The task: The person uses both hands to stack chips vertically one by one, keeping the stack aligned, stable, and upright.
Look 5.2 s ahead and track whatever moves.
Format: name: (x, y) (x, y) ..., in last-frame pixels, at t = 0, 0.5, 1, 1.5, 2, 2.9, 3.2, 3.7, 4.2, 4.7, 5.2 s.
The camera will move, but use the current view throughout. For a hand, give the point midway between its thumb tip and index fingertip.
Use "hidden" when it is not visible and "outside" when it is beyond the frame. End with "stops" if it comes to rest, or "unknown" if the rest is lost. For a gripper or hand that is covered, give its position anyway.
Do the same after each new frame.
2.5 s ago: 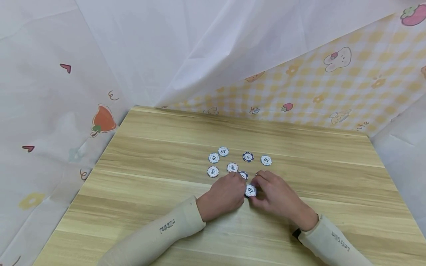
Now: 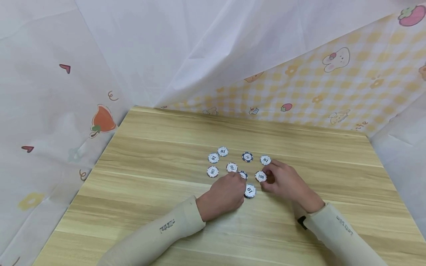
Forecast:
white and red 100 chip: (261, 177) (261, 177) (261, 177) (260, 178) (260, 179) (256, 183) (254, 185) (251, 189) stops
right hand: (261, 180) (261, 180) (261, 181) (261, 182) (260, 182) (256, 186) (253, 188) (251, 191) (250, 193) (250, 193) (251, 187)

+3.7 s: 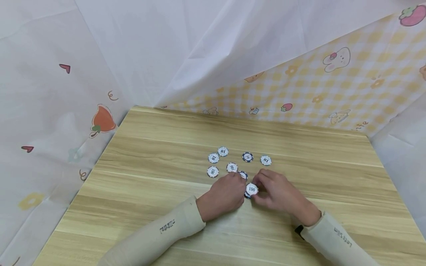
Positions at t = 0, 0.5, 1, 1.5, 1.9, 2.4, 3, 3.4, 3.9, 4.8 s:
right hand: (251, 191) (250, 193) (250, 193) (252, 187) (259, 177) (267, 169) (266, 164) (264, 162) (265, 163) (266, 170)

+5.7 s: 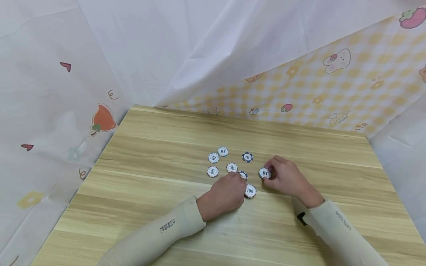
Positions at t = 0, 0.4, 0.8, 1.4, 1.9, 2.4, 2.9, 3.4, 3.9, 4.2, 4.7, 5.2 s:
white and light blue 10 chip: (265, 174) (264, 175) (263, 176) (260, 179) (254, 187) (251, 189) stops
left hand: (238, 190) (238, 190) (238, 190) (238, 191) (238, 190) (238, 191) (238, 191) (236, 193) (220, 188) (208, 179) (206, 174) (208, 174)
right hand: (264, 176) (263, 177) (262, 178) (259, 182) (253, 188) (250, 192) stops

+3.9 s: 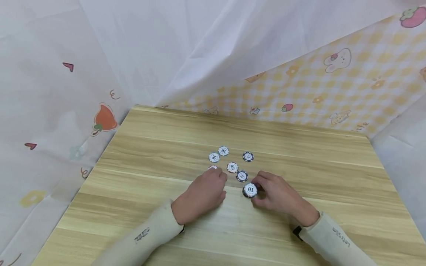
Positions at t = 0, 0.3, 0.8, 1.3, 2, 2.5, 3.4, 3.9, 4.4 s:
white and red 100 chip: (213, 168) (213, 168) (214, 171) (215, 171) (216, 171) (218, 174) (220, 177) (221, 179) (224, 181)
left hand: (221, 187) (209, 178) (207, 173) (208, 173) (208, 176) (210, 180) (213, 180) (215, 182) (218, 183)

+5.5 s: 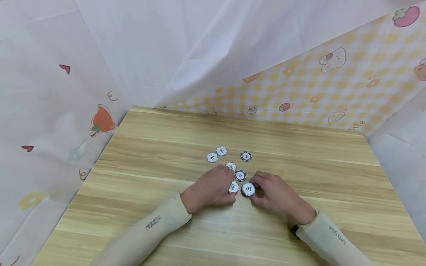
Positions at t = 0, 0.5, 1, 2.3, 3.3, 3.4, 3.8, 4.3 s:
white and red 100 chip: (234, 187) (238, 188) (244, 188) (249, 188) stops
left hand: (229, 188) (234, 189) (239, 190) (239, 187) (235, 177) (234, 177) (230, 184) (229, 185)

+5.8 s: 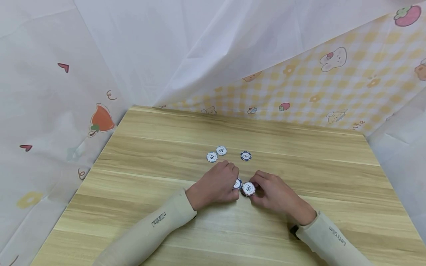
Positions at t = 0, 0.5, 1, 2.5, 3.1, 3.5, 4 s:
dark blue and white chip: (238, 184) (237, 183) (240, 183) (249, 188) stops
left hand: (231, 186) (232, 184) (236, 185) (245, 188) (245, 188) (231, 183) (217, 173)

